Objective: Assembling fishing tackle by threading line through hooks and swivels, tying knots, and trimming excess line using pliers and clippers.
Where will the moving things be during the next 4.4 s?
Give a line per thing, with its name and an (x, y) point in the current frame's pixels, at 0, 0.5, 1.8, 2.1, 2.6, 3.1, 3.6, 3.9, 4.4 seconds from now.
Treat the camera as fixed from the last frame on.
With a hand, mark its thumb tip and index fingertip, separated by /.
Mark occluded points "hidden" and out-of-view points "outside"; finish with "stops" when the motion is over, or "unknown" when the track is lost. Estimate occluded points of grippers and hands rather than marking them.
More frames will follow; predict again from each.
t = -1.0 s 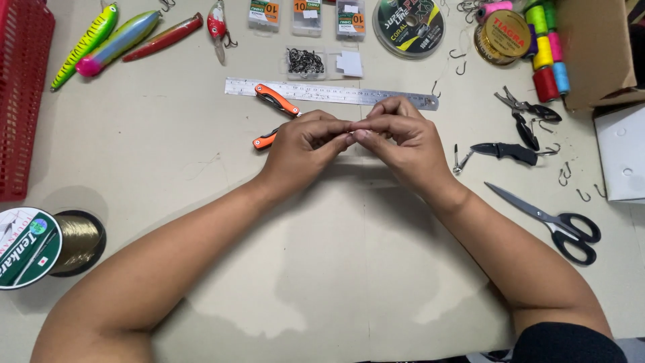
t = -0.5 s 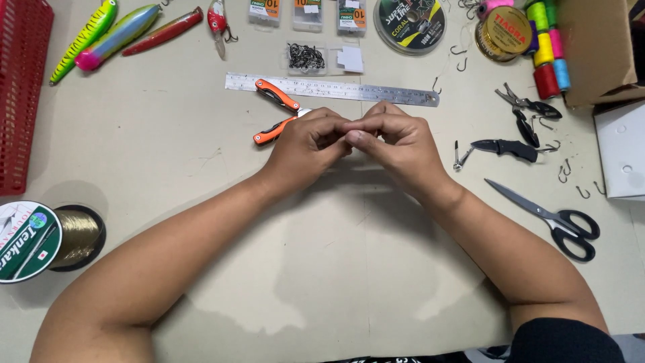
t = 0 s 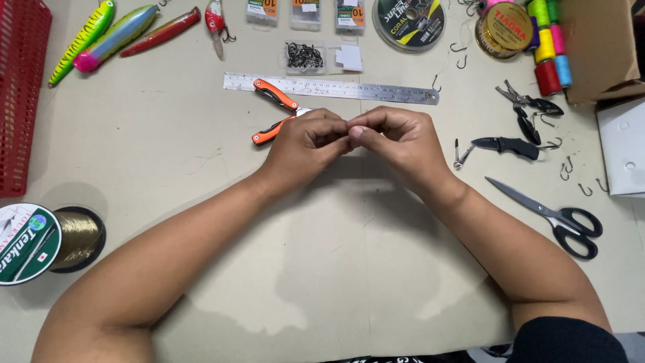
small dark metal swivel: hidden (359, 136) (356, 135) (357, 130) (358, 128) (358, 129) (353, 121) stops
left hand: (350, 141)/(355, 132) (349, 134)/(353, 128) (351, 133)/(353, 132) (348, 131)/(352, 122) (348, 130)/(352, 123) (348, 130)/(352, 123) (344, 124)/(348, 119) stops
right hand: (353, 131)/(349, 126) (379, 109)/(378, 101) (371, 119)/(376, 124) (373, 119)/(369, 116) (363, 115)/(359, 108) (360, 117)/(357, 109) (356, 120)/(352, 113) (357, 120)/(352, 114) (361, 117)/(356, 112)

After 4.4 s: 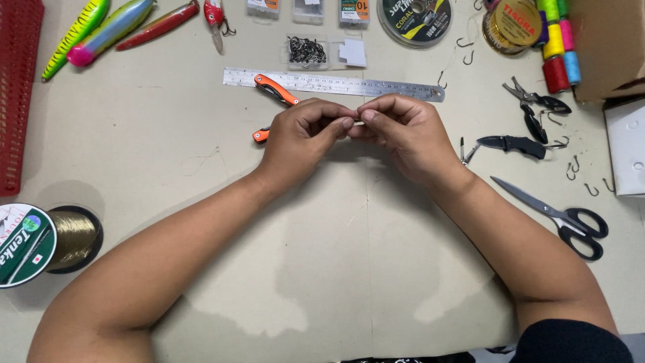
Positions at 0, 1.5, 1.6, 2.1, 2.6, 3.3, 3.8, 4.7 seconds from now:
left hand: (348, 120)/(350, 113) (342, 115)/(347, 112) (343, 116)/(348, 111) (350, 122)/(353, 117) (351, 123)/(354, 118) (356, 128)/(358, 117) (359, 127)/(366, 122) (358, 128)/(363, 125)
right hand: (365, 115)/(360, 110) (377, 116)/(370, 110) (380, 117)/(373, 112) (388, 117)/(378, 119) (371, 122)/(366, 120) (372, 126)/(368, 131) (373, 125)/(374, 136) (368, 126)/(367, 130)

